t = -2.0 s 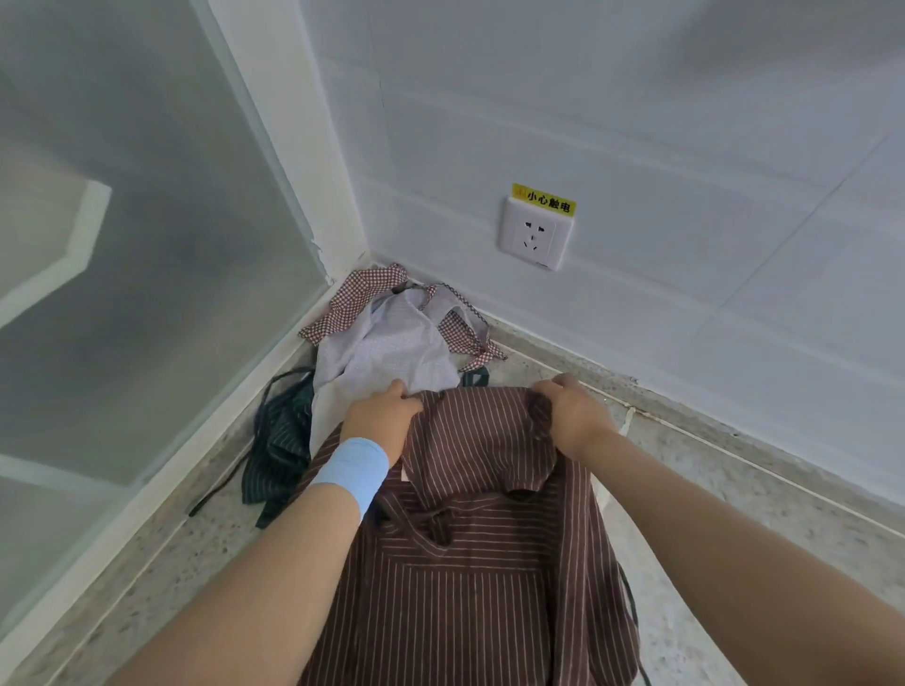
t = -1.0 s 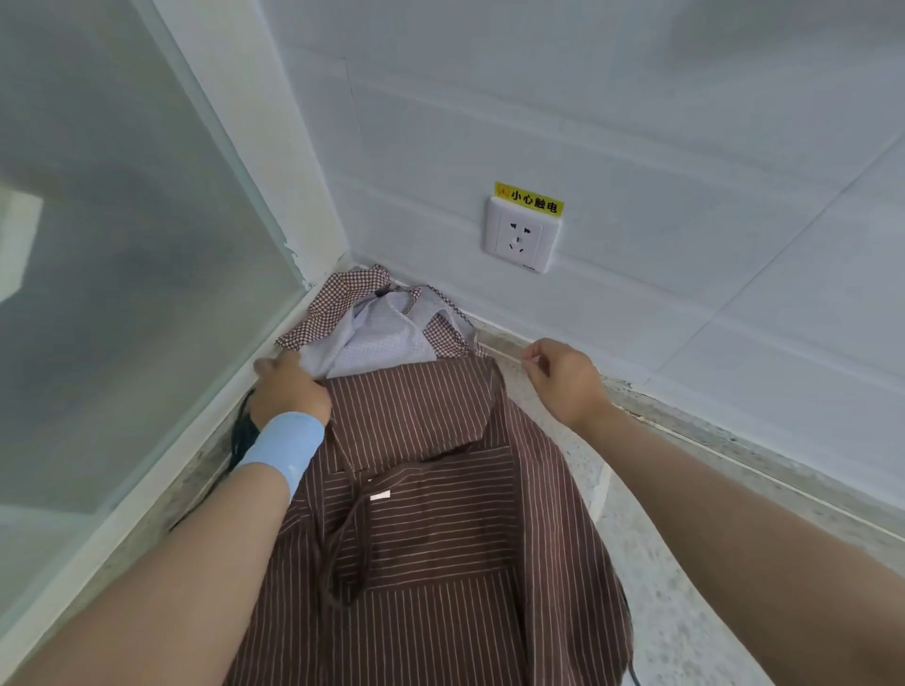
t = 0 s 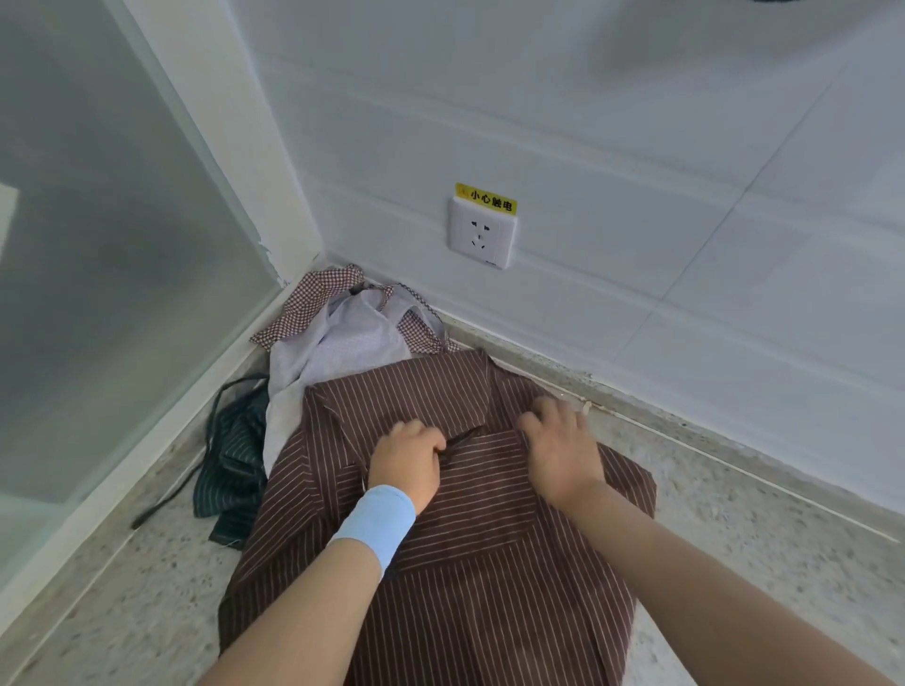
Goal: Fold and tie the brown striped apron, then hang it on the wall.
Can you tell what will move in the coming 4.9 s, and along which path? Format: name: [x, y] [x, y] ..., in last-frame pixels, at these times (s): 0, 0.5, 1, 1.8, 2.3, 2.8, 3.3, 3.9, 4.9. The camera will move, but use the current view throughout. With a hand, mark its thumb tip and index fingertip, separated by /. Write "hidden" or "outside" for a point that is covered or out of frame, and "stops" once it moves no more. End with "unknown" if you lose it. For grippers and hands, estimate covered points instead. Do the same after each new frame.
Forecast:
brown striped apron: [445, 530] [447, 524] [431, 523] [424, 564] [407, 611] [428, 567] [444, 578] [473, 549] [475, 538]
left hand: [433, 446]/[444, 437] [338, 415]/[322, 407] [294, 418]/[295, 387] [275, 651]/[287, 637] [316, 665]/[332, 677] [247, 663]/[219, 652] [335, 614]/[336, 556] [378, 550]/[388, 545] [381, 454]/[397, 431]
right hand: [545, 453]/[525, 425] [464, 397]/[485, 398] [466, 424]/[490, 388] [387, 652]/[326, 592] [317, 616]/[313, 626] [387, 603]/[365, 560] [355, 545]/[342, 578] [454, 594]/[469, 557] [404, 475]/[415, 437]

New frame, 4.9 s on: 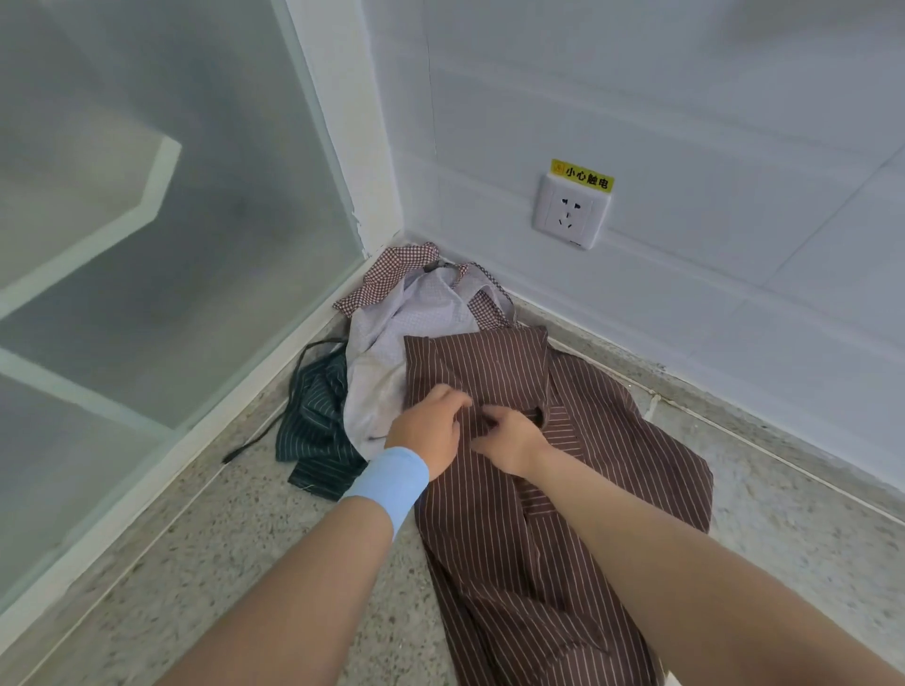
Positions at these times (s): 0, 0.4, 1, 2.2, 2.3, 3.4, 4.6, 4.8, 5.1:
brown striped apron: [537, 509] [532, 486] [524, 484] [506, 452] [507, 455] [538, 476] [549, 517] [549, 523] [548, 529]
left hand: [453, 418]/[469, 398] [426, 390]/[435, 370] [394, 395]/[387, 402] [366, 350]/[374, 320] [365, 348]/[367, 324] [462, 426]/[474, 410] outside/[496, 673] outside outside
right hand: [471, 442]/[481, 409] [461, 425]/[454, 389] [450, 426]/[455, 421] [466, 365]/[482, 351] [450, 380]/[476, 367] [547, 445]/[551, 444] [574, 660]/[550, 599] [579, 670]/[557, 593] [579, 643]/[568, 592]

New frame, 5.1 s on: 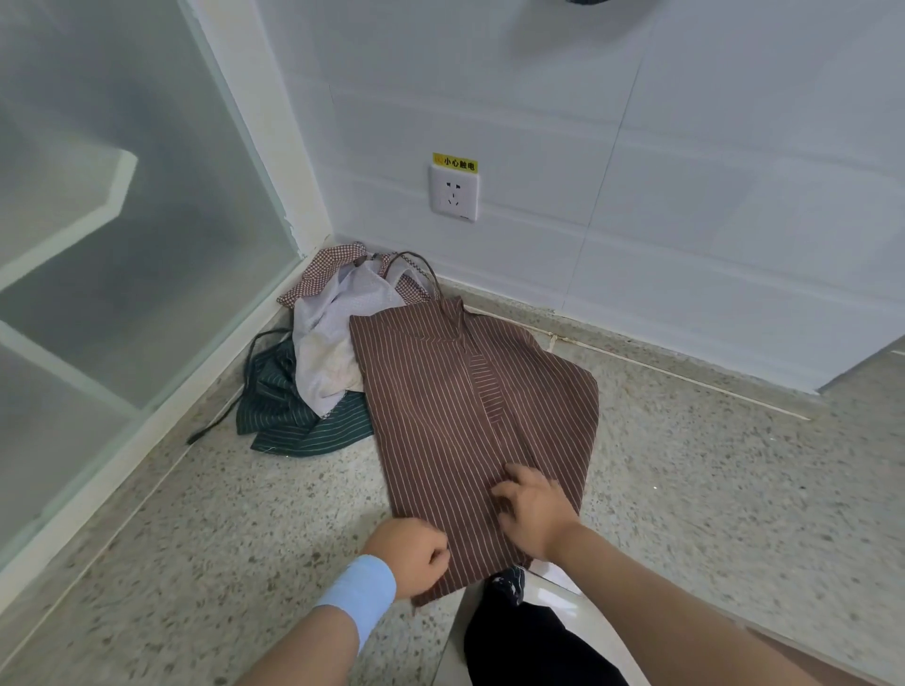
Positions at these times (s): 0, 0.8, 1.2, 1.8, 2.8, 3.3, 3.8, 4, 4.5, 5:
brown striped apron: [470, 431] [449, 435] [448, 437] [440, 445] [443, 421] [432, 410] [435, 418] [436, 415] stops
left hand: [446, 550]/[426, 562] [484, 442]/[478, 435] [470, 446]/[469, 441] [397, 463]/[402, 453] [422, 378]/[434, 371] [412, 314]/[428, 327] [326, 339]/[322, 336] [391, 326]/[392, 304] [393, 309]/[389, 323] [387, 378]/[391, 372]
right hand: [503, 511]/[494, 481] [508, 465]/[504, 474] [496, 436]/[501, 448] [445, 444]/[444, 459] [455, 340]/[466, 353] [397, 308]/[391, 312] [440, 327]/[428, 329] [458, 330]/[442, 322] [448, 338]/[450, 307] [441, 357]/[439, 330]

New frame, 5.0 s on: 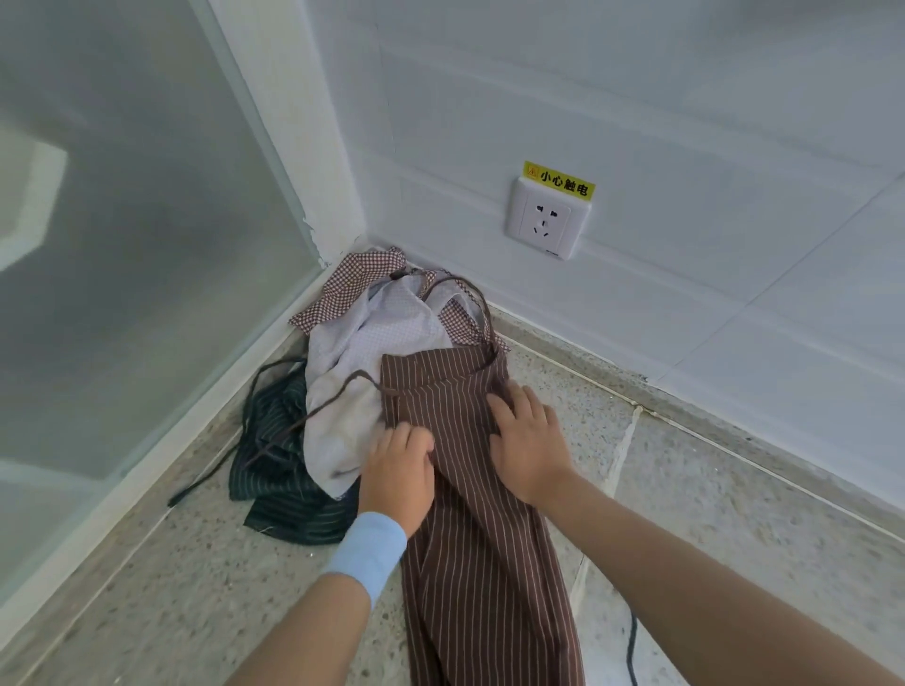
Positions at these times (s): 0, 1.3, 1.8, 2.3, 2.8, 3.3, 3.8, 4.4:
brown striped apron: [477, 516] [480, 584] [481, 576] [497, 579] [488, 590] [524, 664] [502, 542] [497, 523]
left hand: [422, 461]/[429, 456] outside outside/[512, 676] outside outside [472, 676]/[463, 648] [458, 456]/[463, 428] [472, 509]/[468, 465]
right hand: [495, 436]/[494, 394] outside outside outside/[650, 678] outside [605, 628]/[611, 651] [539, 431]/[543, 432] [512, 489]/[521, 441]

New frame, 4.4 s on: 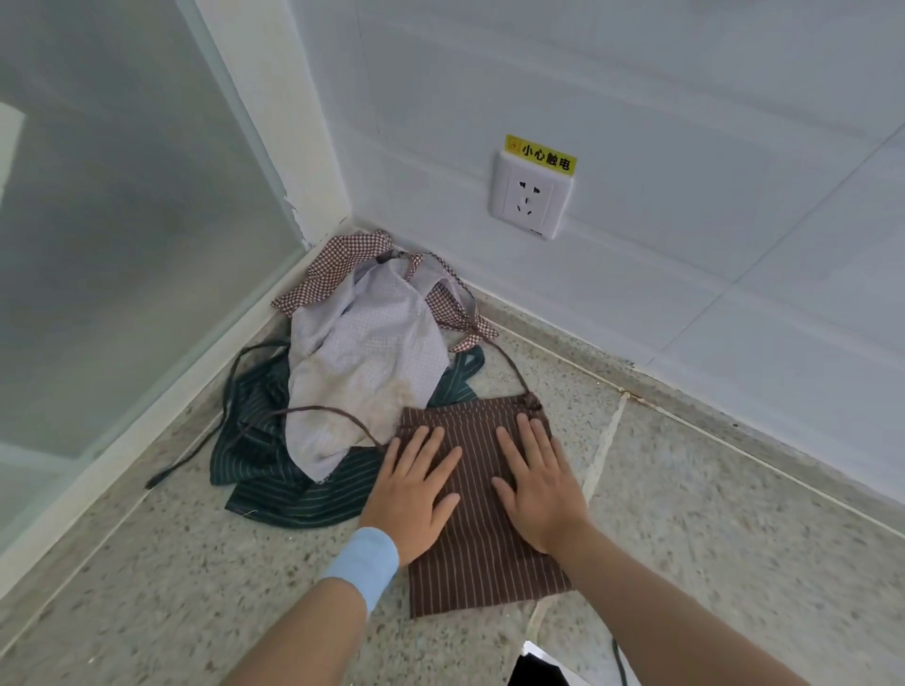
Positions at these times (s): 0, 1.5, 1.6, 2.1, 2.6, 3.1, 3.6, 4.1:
brown striped apron: [478, 506] [473, 545] [472, 553] [473, 515] [470, 504] [467, 511] [466, 492] [483, 485]
left hand: [453, 493]/[451, 449] [438, 575]/[424, 600] [437, 576]/[419, 605] [413, 477]/[406, 476] [475, 521]/[481, 477] [455, 572]/[450, 517] [428, 504]/[416, 506] [456, 505]/[467, 476]
right hand: [495, 473]/[505, 425] [546, 594]/[559, 607] [543, 579]/[553, 579] [522, 468]/[528, 461] [490, 497]/[475, 456] [508, 535]/[491, 514] [516, 486]/[518, 486] [509, 480]/[499, 457]

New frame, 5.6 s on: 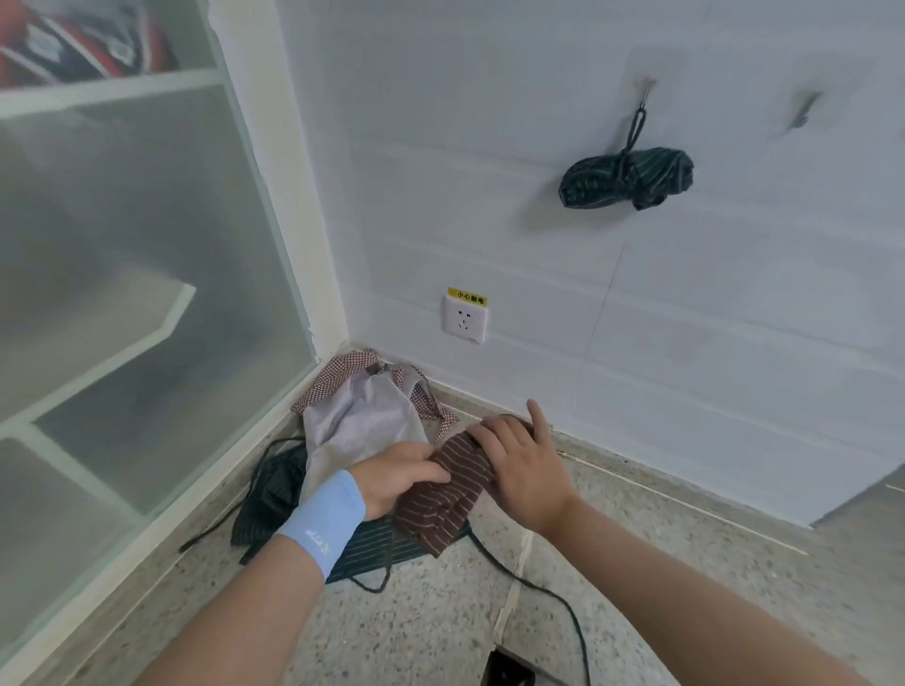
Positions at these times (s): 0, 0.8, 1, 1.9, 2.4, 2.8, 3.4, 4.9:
brown striped apron: [450, 485] [437, 408] [459, 403] [423, 403] [462, 449] [448, 380] [473, 465] [458, 427]
left hand: [450, 477]/[460, 476] [448, 403]/[447, 390] [481, 414]/[445, 369] [420, 446]/[414, 396] [467, 421]/[464, 428] [412, 363]/[440, 363] [462, 422]/[472, 446] [428, 409]/[446, 394]
right hand: [477, 470]/[474, 430] [479, 395]/[445, 390] [451, 373]/[453, 370] [468, 408]/[469, 414] [437, 376]/[439, 384] [456, 408]/[461, 383] [514, 461]/[496, 465] [498, 427]/[470, 424]

